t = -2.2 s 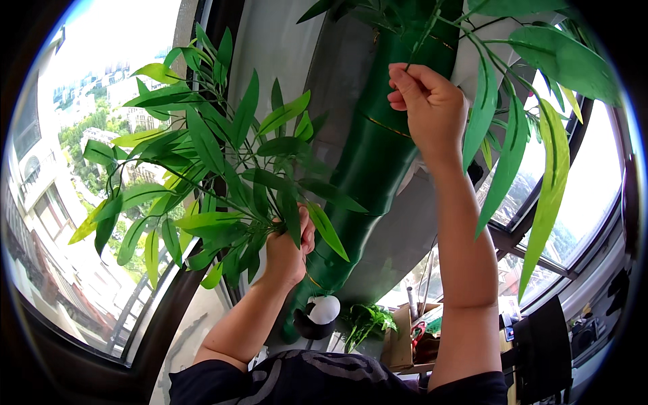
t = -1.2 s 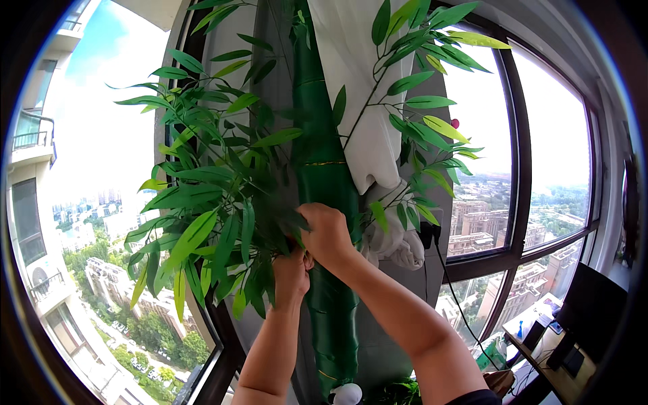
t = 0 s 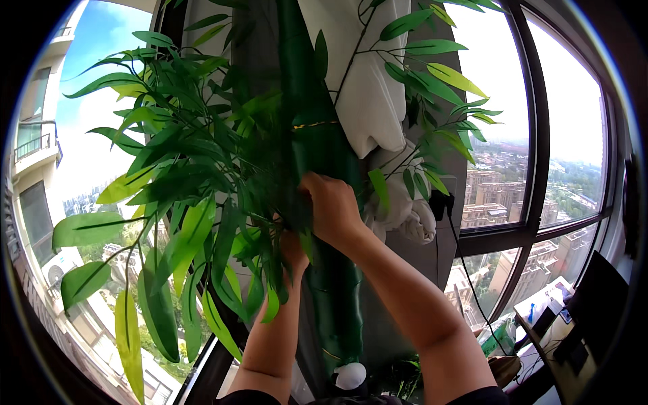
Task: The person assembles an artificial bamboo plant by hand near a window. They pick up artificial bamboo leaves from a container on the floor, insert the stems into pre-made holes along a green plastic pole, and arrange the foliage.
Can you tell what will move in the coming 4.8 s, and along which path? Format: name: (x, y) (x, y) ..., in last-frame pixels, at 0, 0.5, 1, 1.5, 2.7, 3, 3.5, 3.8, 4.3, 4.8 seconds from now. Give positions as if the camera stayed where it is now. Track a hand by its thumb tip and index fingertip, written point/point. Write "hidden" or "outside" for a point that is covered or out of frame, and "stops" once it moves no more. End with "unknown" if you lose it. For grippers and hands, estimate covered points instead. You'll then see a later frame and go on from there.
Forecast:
bunch of artificial bamboo sprigs: (208, 167) (216, 177) (222, 192) (203, 205) (244, 332) (285, 348) (322, 367) (299, 378) (259, 360) (274, 362)
artificial bamboo sprig: (162, 238) (148, 221) (148, 219) (146, 199) hidden hidden hidden hidden hidden (176, 154)
left hand: (308, 222)/(297, 201) (301, 214)/(296, 213) (298, 208)/(292, 203) (289, 221)/(284, 218) (285, 330)/(295, 325) (331, 371)/(335, 369) outside/(367, 401) outside/(348, 404) outside/(312, 390) (326, 404)/(331, 401)
right hand: (312, 204)/(307, 191) (296, 194)/(303, 182) (297, 192)/(293, 185) (286, 203)/(284, 198) (314, 273)/(310, 268) (355, 371)/(354, 365) (358, 397)/(358, 396) (347, 394)/(344, 388) (330, 402)/(333, 397) (320, 399)/(325, 392)

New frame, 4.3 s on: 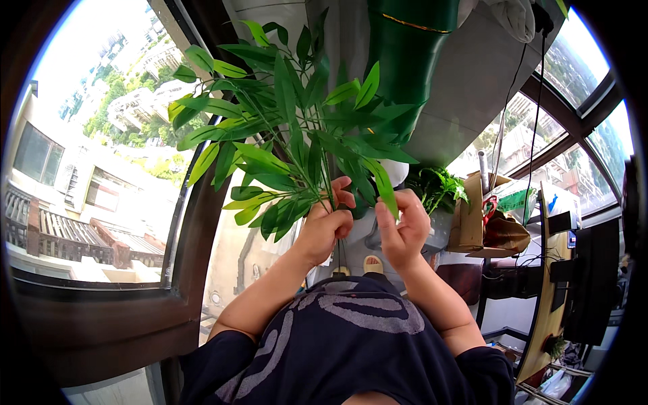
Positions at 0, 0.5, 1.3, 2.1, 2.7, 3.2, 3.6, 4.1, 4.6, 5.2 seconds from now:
bunch of artificial bamboo sprigs: (278, 137) (300, 138) (252, 142) (306, 89) (329, 115) (336, 112) (331, 106) (325, 101) (324, 99) (336, 109)
artificial bamboo sprig: hidden hidden (556, 134) (566, 77) (531, 129) (499, 206) (522, 149) (497, 76) (469, 106) (480, 213)
left hand: (350, 209)/(348, 183) (363, 209)/(369, 203) (332, 179)/(337, 175) (392, 84)/(394, 83) (405, 113)/(404, 109) (411, 102)/(417, 105) (410, 99)/(415, 104) (387, 100)/(397, 99) (401, 103)/(404, 103) (417, 108)/(421, 111)
right hand: (378, 206)/(384, 198) (361, 199)/(366, 188) (474, 126)/(470, 118) (473, 41)/(478, 26) (444, 100)/(446, 86) (458, 117)/(454, 115) (439, 97)/(436, 90) (412, 87)/(412, 76) (421, 93)/(419, 90) (441, 115)/(443, 115)

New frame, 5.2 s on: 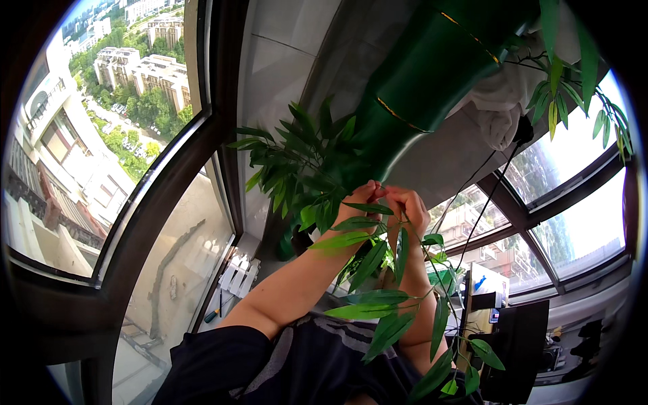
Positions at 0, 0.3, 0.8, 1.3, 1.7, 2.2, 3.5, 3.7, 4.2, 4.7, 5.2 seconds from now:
bunch of artificial bamboo sprigs: (299, 162) (299, 159) (297, 159) (293, 158) (285, 162) (242, 190) (110, 207) (105, 202) (109, 176) (147, 151) (149, 183)
artificial bamboo sprig: (405, 289) (408, 276) (458, 232) (415, 107) (402, 131) (395, 246) (411, 254) (418, 208) (403, 132) (390, 194) (453, 294)
left hand: (373, 183)/(376, 187) (375, 183)/(375, 182) (372, 183)/(371, 181) (367, 179)/(367, 180) (333, 184)/(347, 192) (269, 237)/(284, 241) (211, 249)/(224, 260) (208, 255)/(222, 263) (217, 238)/(230, 244) (251, 213)/(257, 223) (247, 245)/(260, 254)
right hand: (393, 197)/(395, 198) (388, 187)/(391, 190) (384, 178)/(386, 175) (380, 174)/(386, 177) (366, 181)/(371, 181) (339, 239)/(337, 239) (343, 237)/(354, 224) (390, 173)/(381, 169) (353, 143)/(353, 145) (347, 181)/(377, 168) (305, 229)/(312, 220)

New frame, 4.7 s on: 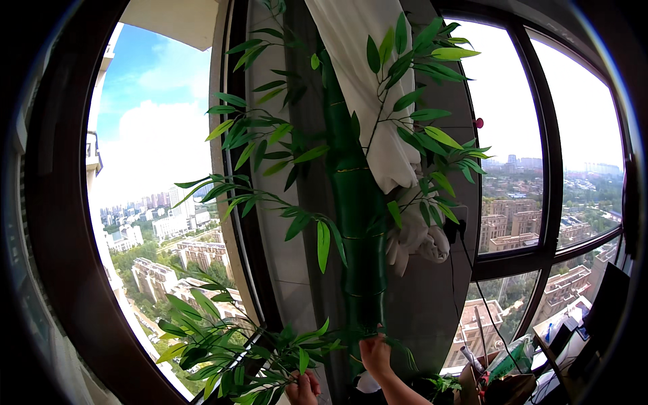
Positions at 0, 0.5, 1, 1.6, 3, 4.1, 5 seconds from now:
bunch of artificial bamboo sprigs: (233, 344) (239, 356) (265, 374) (258, 380) (283, 373) (315, 401) (317, 370)
artificial bamboo sprig: (370, 334) (389, 353) stops
artificial bamboo sprig: hidden hidden (281, 339) (328, 313) (371, 302) (318, 323) (318, 305)
left hand: (304, 375)/(310, 382) (301, 386)/(311, 392) outside (305, 399)/(314, 398) (309, 392)/(317, 392) (341, 403)/outside (343, 360)/(350, 359)
right hand: (362, 343)/(379, 328) (337, 374)/(340, 369) (323, 404)/(324, 402) (374, 352)/(373, 353) (360, 317)/(363, 319) (345, 370)/(345, 368) (337, 339)/(338, 337)

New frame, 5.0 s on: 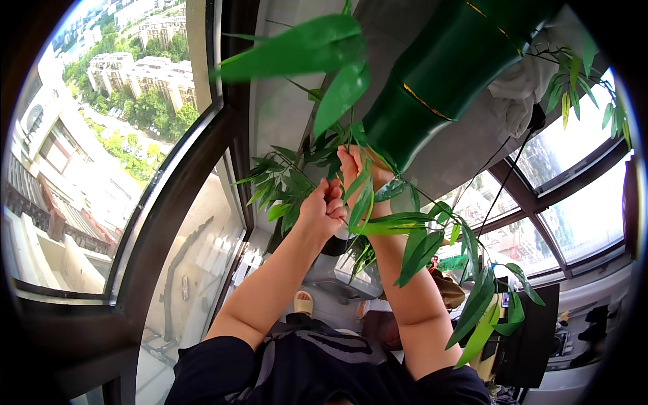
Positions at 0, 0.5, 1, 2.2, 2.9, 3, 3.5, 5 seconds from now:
bunch of artificial bamboo sprigs: (283, 187) (297, 151) (301, 117) (329, 38) (322, 68) (302, 72) (176, 72) (185, 130)
artificial bamboo sprig: (329, 86) (493, 50) (511, 9) outside (257, 18) (240, 54) (262, 20) hidden
left hand: (323, 180)/(335, 183) (345, 149)/(361, 154) (387, 101)/(382, 94) (397, 82)/(398, 78) (389, 114)/(393, 101) (377, 116)/(383, 109) (300, 92)/(314, 90) (276, 160)/(294, 163)
right hand: (342, 156)/(343, 152) (424, 103)/(424, 85) (444, 62)/(448, 46) (413, 59)/(416, 51) (405, 78)/(410, 66) (394, 93)/(412, 72) (346, 197)/(371, 167) (579, 254)/(571, 250)

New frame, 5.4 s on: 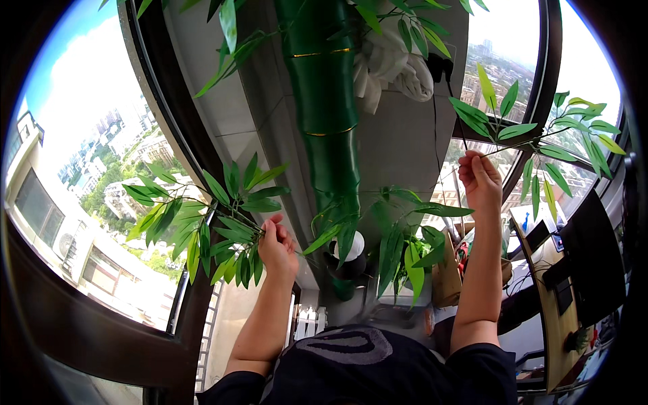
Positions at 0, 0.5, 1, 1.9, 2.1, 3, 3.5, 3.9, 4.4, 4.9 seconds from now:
bunch of artificial bamboo sprigs: (208, 218) (217, 217) (216, 217) (213, 221) (212, 222) (222, 214) (228, 211) (226, 211) (233, 210) (234, 209)
artificial bamboo sprig: (547, 137) (444, 104) (459, 78) (466, 105) (464, 110) (468, 160) (464, 107) (491, 77) (486, 157) (494, 82)
right hand: (478, 157)/(469, 152) (379, 139)/(372, 142) (379, 97)/(371, 98) (375, 105)/(366, 104) (373, 104)/(363, 107) (357, 123)/(358, 122) (348, 117)/(349, 117) (358, 113)/(359, 113) stops

